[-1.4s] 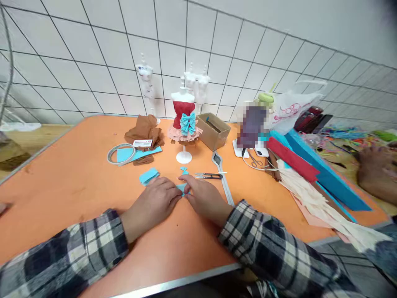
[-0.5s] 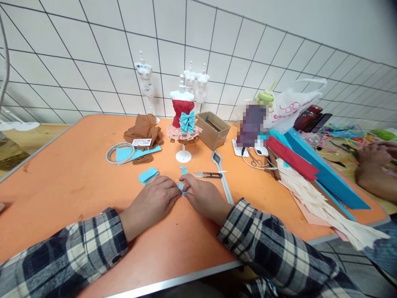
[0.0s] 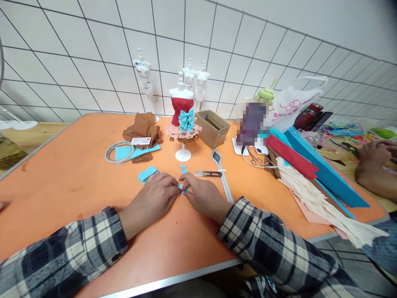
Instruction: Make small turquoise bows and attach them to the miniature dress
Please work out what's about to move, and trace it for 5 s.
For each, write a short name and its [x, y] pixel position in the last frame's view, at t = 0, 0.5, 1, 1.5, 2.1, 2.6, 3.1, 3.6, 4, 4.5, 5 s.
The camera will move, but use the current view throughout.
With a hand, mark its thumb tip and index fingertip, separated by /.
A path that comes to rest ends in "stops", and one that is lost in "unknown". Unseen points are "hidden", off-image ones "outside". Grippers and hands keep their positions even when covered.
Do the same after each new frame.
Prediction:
turquoise paper bow: [182, 188] [183, 190] [184, 190] [181, 192] [181, 193] [182, 189] [180, 178] [183, 179] [183, 180] [182, 189] [185, 206]
left hand: [178, 192]/[181, 195] [179, 192]/[180, 196] [179, 193]/[180, 195] [180, 195]/[183, 192] [183, 198]/[182, 194] [177, 190]/[176, 194] [177, 180]/[177, 183] [177, 184]/[179, 185] [176, 183]/[179, 185] [167, 188]/[178, 189] [172, 202]/[182, 207]
right hand: [187, 194]/[180, 182] [187, 193]/[181, 183] [187, 193]/[179, 182] [185, 191]/[180, 181] [186, 191]/[179, 182] [183, 194]/[180, 179] [178, 183]/[179, 186] [180, 184]/[185, 186] [179, 184]/[184, 188] [183, 191]/[182, 192] [181, 200]/[184, 201]

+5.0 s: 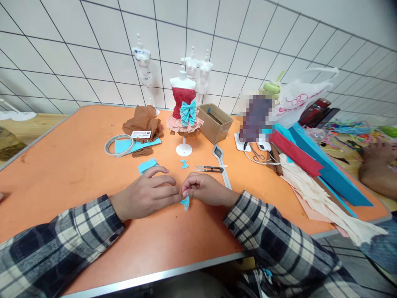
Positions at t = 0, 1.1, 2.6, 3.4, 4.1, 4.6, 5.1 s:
turquoise paper bow: [185, 200] [181, 176] [182, 179] [179, 182] [177, 186] [178, 177] [181, 180]
left hand: [172, 196]/[182, 202] [179, 179]/[180, 183] [181, 182]/[181, 184] [181, 182]/[181, 187] [182, 180]/[182, 185] [179, 177]/[178, 180] [182, 180]/[179, 184]
right hand: [182, 195]/[184, 196] [187, 185]/[186, 188] [185, 181]/[186, 178] [182, 187]/[177, 179] [186, 181]/[182, 182] [208, 174]/[209, 168] [209, 167]/[208, 167]

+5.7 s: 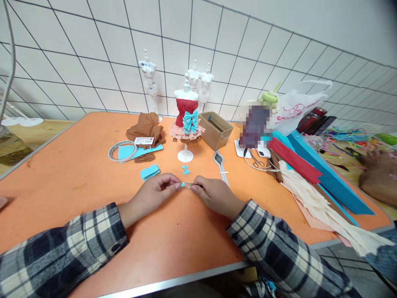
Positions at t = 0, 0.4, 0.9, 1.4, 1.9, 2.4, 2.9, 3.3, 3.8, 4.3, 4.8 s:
turquoise paper bow: [182, 185] [183, 185] [184, 186] [184, 187] [184, 187] [182, 184] [180, 185] [179, 185] [178, 171] [180, 177] [183, 183]
black thread snips: [193, 185] [192, 184] [191, 186] [191, 187] [191, 188] [199, 176] [201, 179] [199, 178] [197, 172] [200, 174] [198, 177]
left hand: [182, 185]/[180, 188] [182, 186]/[181, 188] [182, 186]/[182, 189] [182, 186]/[181, 190] [183, 187]/[182, 190] [182, 183]/[182, 186] [186, 190]/[186, 183] [184, 187]/[184, 170] [182, 177]/[186, 170] [183, 182]/[185, 184] [183, 188]/[188, 184]
right hand: [192, 186]/[196, 191] [192, 186]/[196, 192] [189, 190]/[196, 194] [189, 189]/[195, 195] [188, 189]/[197, 197] [195, 180]/[195, 176] [190, 187]/[191, 188] [189, 185]/[189, 186] [185, 174]/[187, 177] [185, 182]/[186, 167] [184, 185]/[186, 185]

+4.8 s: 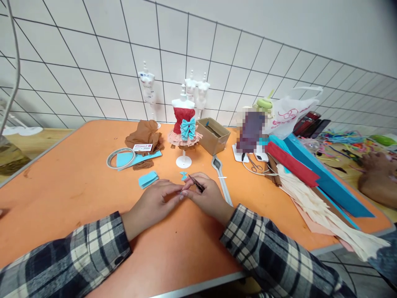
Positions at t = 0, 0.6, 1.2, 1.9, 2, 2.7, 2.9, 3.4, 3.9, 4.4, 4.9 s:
black thread snips: [197, 184] [201, 181] [187, 187] [189, 191] [189, 191] [188, 191] [188, 192] [200, 182] [204, 180] stops
left hand: [182, 195]/[187, 191] [183, 192]/[184, 190] [179, 186]/[176, 187] [182, 192]/[180, 194] [181, 192]/[180, 194] [181, 192]/[181, 194] [182, 193]/[181, 195] [181, 189]/[181, 190] [182, 189]/[184, 188] [181, 186]/[178, 186] [183, 187]/[183, 186]
right hand: [183, 192]/[185, 192] [184, 190]/[191, 188] [184, 191]/[189, 197] [182, 192]/[189, 202] [183, 192]/[190, 202] [182, 192]/[193, 204] [183, 193]/[193, 205] [191, 183]/[195, 187] [192, 185]/[190, 180] [187, 188]/[188, 188] [184, 190]/[185, 191]

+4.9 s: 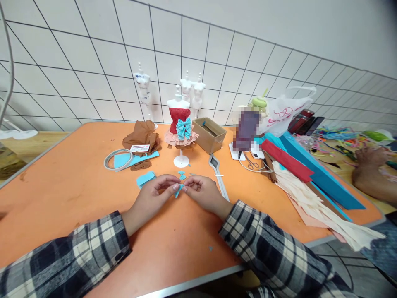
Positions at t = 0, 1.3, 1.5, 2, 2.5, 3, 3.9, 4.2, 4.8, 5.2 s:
left hand: [181, 185]/[181, 185] [179, 189]/[179, 192] [180, 188]/[179, 193] [179, 188]/[178, 192] [181, 189]/[181, 184] [181, 187]/[176, 194] [181, 185]/[179, 188] [179, 183]/[181, 177] [183, 196]/[182, 200] [182, 188]/[183, 189]
right hand: [182, 189]/[183, 189] [184, 192]/[184, 194] [179, 194]/[181, 192] [180, 191]/[181, 189] [183, 186]/[186, 186] [185, 187]/[186, 188] [181, 189]/[183, 188] [184, 187]/[186, 189] [182, 192]/[184, 191] [185, 182]/[189, 182]

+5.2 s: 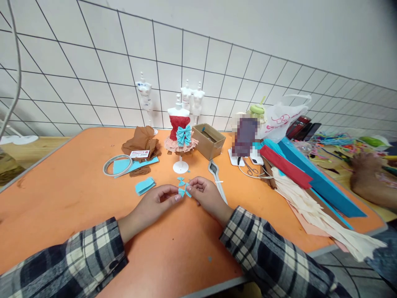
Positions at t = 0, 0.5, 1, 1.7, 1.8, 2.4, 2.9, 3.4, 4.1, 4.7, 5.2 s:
turquoise paper bow: [182, 191] [183, 201] [188, 202] [188, 202] [188, 202] [188, 202] [188, 202] [188, 202] [190, 201] [181, 178] [185, 181]
small turquoise paper strip: hidden hidden hidden [179, 192] [178, 194] [176, 191] [180, 195] [185, 187] [191, 177] [181, 187] [185, 187]
left hand: [182, 196]/[182, 196] [178, 201]/[172, 206] [176, 193]/[175, 199] [181, 194]/[178, 194] [178, 193]/[177, 196] [174, 188]/[172, 194] [178, 193]/[175, 198] [171, 186]/[169, 193] [186, 197]/[189, 200] [179, 177]/[177, 174] [185, 184]/[181, 174]
right hand: [185, 189]/[189, 189] [197, 170]/[193, 169] [190, 173]/[188, 169] [181, 194]/[180, 194] [181, 195]/[180, 195] [194, 181]/[192, 184] [180, 197]/[183, 196] [186, 190]/[190, 189] [193, 178]/[195, 178] [181, 189]/[185, 191] [183, 187]/[189, 189]

